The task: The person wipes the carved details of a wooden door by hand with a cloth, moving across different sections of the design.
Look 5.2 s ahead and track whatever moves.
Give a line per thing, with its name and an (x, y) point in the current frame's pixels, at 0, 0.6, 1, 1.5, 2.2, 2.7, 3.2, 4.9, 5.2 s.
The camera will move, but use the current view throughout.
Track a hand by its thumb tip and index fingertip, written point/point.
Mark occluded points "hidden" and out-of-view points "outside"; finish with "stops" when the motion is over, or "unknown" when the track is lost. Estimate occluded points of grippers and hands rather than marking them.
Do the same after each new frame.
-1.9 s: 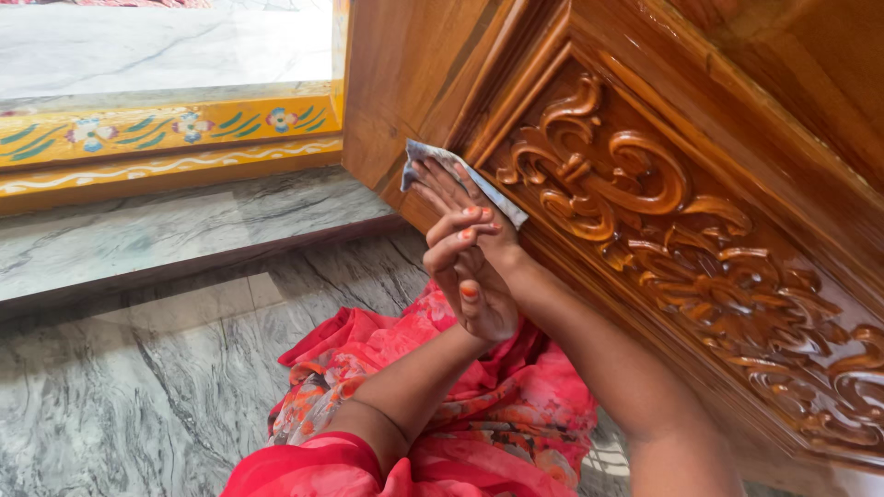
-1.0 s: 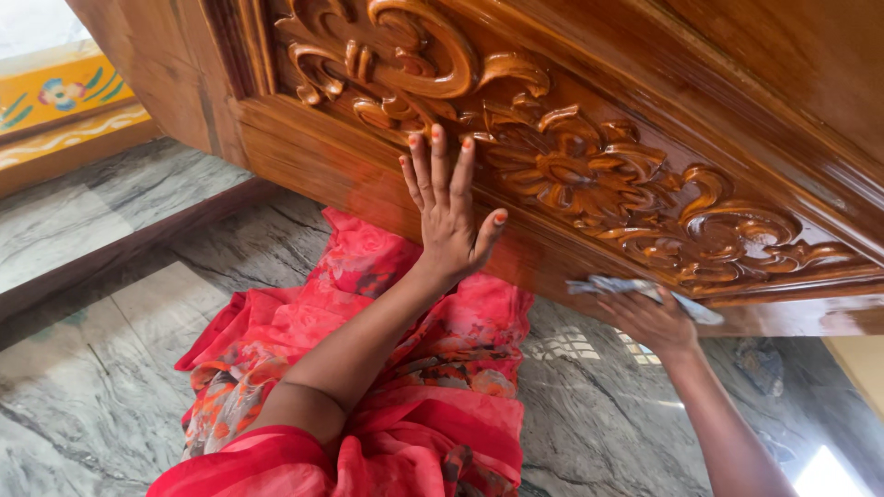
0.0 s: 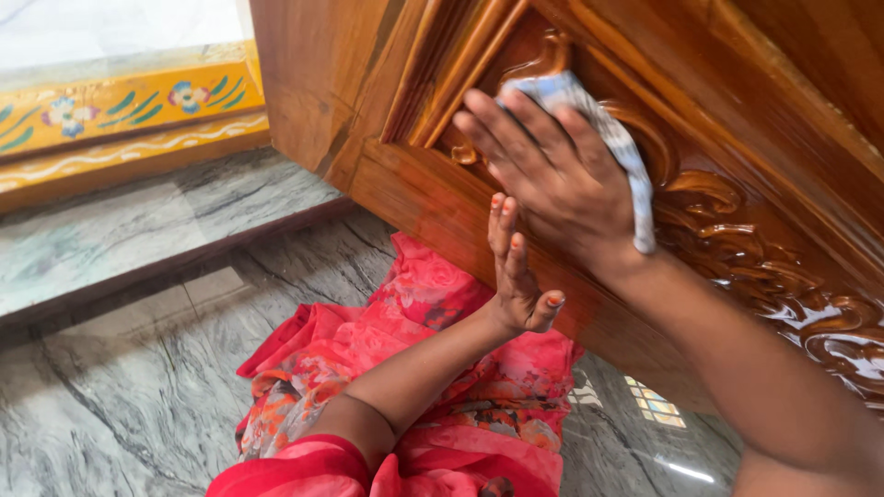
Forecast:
blue-grey patterned cloth: (583, 138) (620, 169) (727, 284) (810, 385) outside (763, 393) (845, 319) outside outside
left hand: (557, 295)/(515, 235) (559, 297)/(540, 238) (564, 280)/(565, 232) (570, 280)/(563, 233) (558, 282)/(556, 244) (554, 279)/(554, 239) (562, 282)/(568, 247) (545, 266)/(531, 236) (571, 290)/(574, 245)
right hand: (498, 158)/(469, 112) (541, 199)/(558, 141) (649, 294)/(698, 257) (732, 367)/(836, 385) (851, 394)/outside (756, 382)/(814, 417) (783, 277)/(874, 291) outside outside

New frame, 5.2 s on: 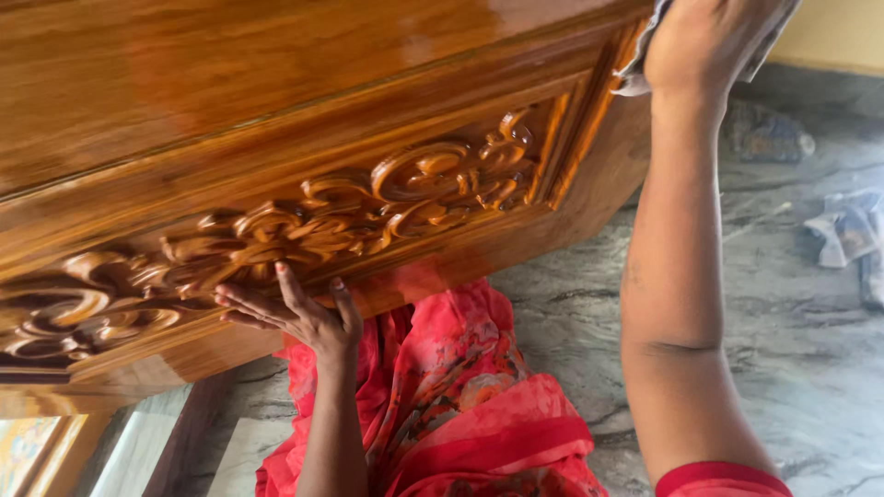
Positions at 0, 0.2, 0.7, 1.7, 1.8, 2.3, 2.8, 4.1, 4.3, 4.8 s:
blue-grey patterned cloth: (704, 34) (688, 110) (548, 245) (64, 371) (10, 436) (393, 250) (277, 240) (79, 343) (6, 370) outside
left hand: (336, 280)/(275, 266) (343, 278)/(282, 264) (363, 277)/(305, 266) (71, 420)/(72, 371) (91, 442)/(35, 406) (431, 265)/(422, 210) (311, 212)/(271, 182) (138, 309)/(39, 311) (69, 330)/outside (25, 355)/outside
right hand: outside (724, 99)/(781, 61) (565, 239)/(609, 224) (380, 263)/(403, 224) (398, 242)/(422, 197) (392, 239)/(435, 204) (404, 262)/(432, 222) (424, 266)/(450, 231) stops

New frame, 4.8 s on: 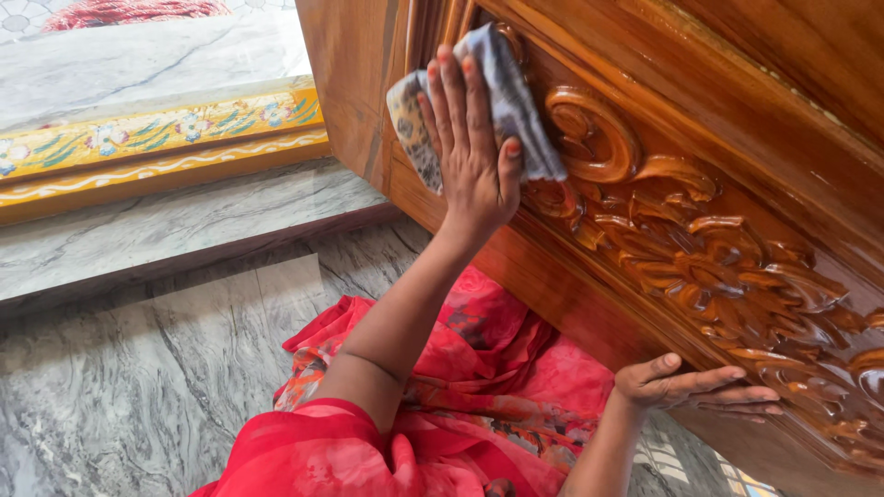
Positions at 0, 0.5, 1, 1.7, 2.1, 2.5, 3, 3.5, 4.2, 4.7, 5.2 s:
blue-grey patterned cloth: (474, 117) (551, 222) (488, 150) (725, 316) (726, 262) (682, 228) (675, 233) (678, 252) (777, 388) (836, 386) (685, 329)
left hand: (511, 134)/(466, 65) (595, 256)/(559, 199) (531, 171)/(471, 112) (730, 384)/(798, 358) (745, 317)/(810, 288) (708, 268)/(752, 227) (660, 264)/(684, 211) (565, 284)/(562, 254) (567, 281)/(572, 248) stops
right hand: (681, 362)/(744, 372) (675, 350)/(739, 356) (666, 343)/(729, 351) (680, 348)/(746, 354) (656, 346)/(714, 350) (664, 352)/(721, 351) (646, 292)/(687, 236) (654, 250)/(731, 238) (786, 351)/(867, 428) (809, 355)/outside (642, 305)/(728, 332)

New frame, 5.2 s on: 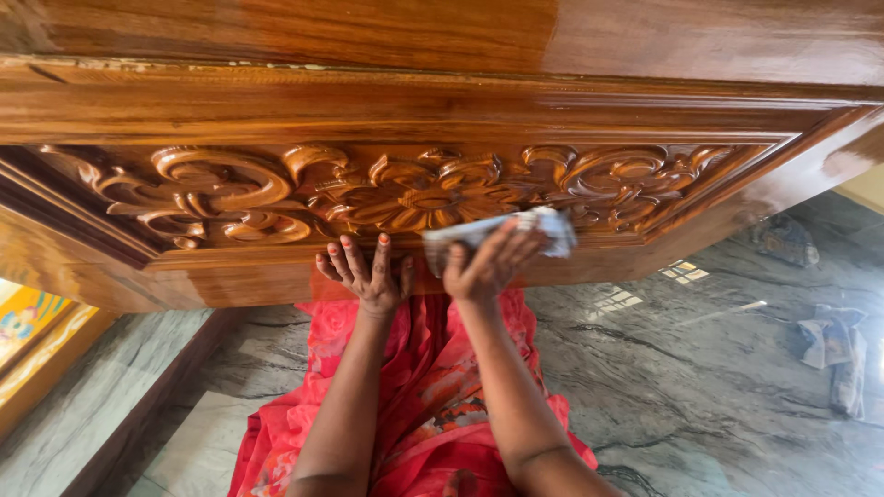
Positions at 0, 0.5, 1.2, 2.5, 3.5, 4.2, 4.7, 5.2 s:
blue-grey patterned cloth: (500, 237) (559, 210) (550, 224) (593, 209) (645, 222) (603, 144) (127, 166) (158, 187)
left hand: (407, 261)/(383, 235) (403, 260)/(384, 239) (406, 261)/(388, 242) (408, 261)/(390, 241) (410, 264)/(393, 246) (420, 257)/(411, 240) (432, 263)/(420, 248) (302, 336)/(300, 335)
right hand: (460, 244)/(526, 217) (511, 213)/(595, 193) (500, 220)/(585, 202) (540, 226)/(610, 194) (613, 233)/(686, 218) (547, 147)/(656, 117) (87, 218)/(19, 150) (155, 241)/(77, 239)

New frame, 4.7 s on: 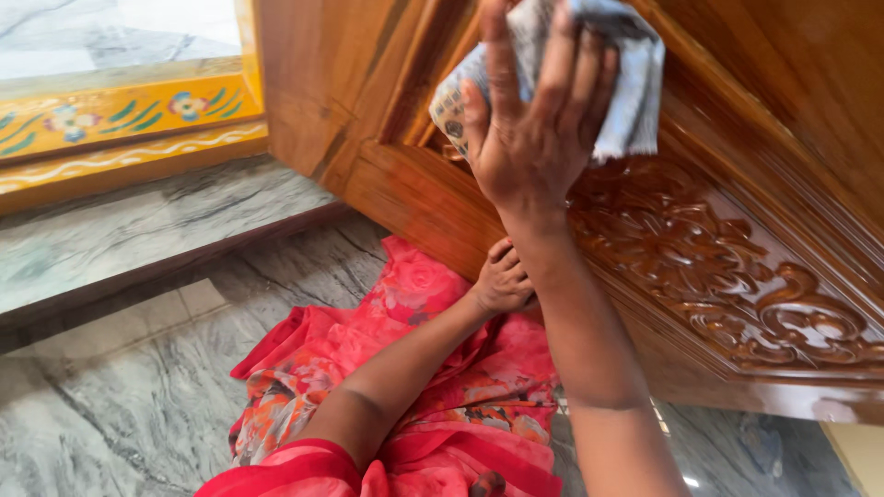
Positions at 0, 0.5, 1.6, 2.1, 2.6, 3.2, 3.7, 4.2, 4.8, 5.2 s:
blue-grey patterned cloth: (552, 80) (479, 91) (547, 158) (630, 94) (621, 161) (603, 177) (642, 237) (607, 202) (597, 187) (645, 220)
left hand: (544, 287)/(549, 270) (507, 281)/(510, 280) (474, 215)/(441, 158) (482, 220)/(449, 160) (489, 227)/(462, 170) (514, 235)/(493, 176) (543, 245)/(523, 182) (544, 255)/(528, 195) (545, 258)/(532, 200) (546, 261)/(535, 200)
right hand: (470, 85)/(507, 14) (421, 123)/(396, 81) (487, 182)/(477, 142) (498, 116)/(519, 41) (534, 184)/(554, 145) (534, 186)/(549, 149) (570, 238)/(603, 207) (536, 208)/(554, 176) (537, 202)/(551, 171) (571, 214)/(639, 192)

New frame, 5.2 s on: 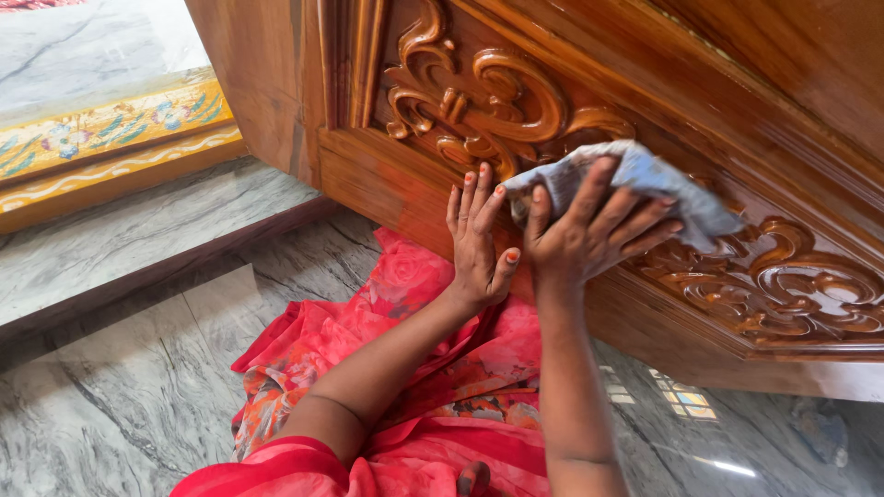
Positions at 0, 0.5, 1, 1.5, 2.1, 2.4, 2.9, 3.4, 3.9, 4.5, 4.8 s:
blue-grey patterned cloth: (622, 193) (614, 281) (634, 221) (662, 207) (669, 255) (651, 268) (592, 263) (524, 227) (595, 276) (674, 327) (659, 310)
left hand: (515, 248)/(499, 186) (528, 254)/(522, 202) (527, 248)/(520, 209) (519, 250)/(511, 210) unknown
right hand: (545, 197)/(610, 164) (568, 274)/(610, 259) (569, 211)/(653, 200) (579, 199)/(656, 175) (616, 245)/(710, 251) (601, 252)/(693, 271) (540, 254)/(619, 265) (469, 233)/(492, 209) (562, 274)/(590, 262) (645, 317)/(696, 325) (610, 294)/(665, 289)

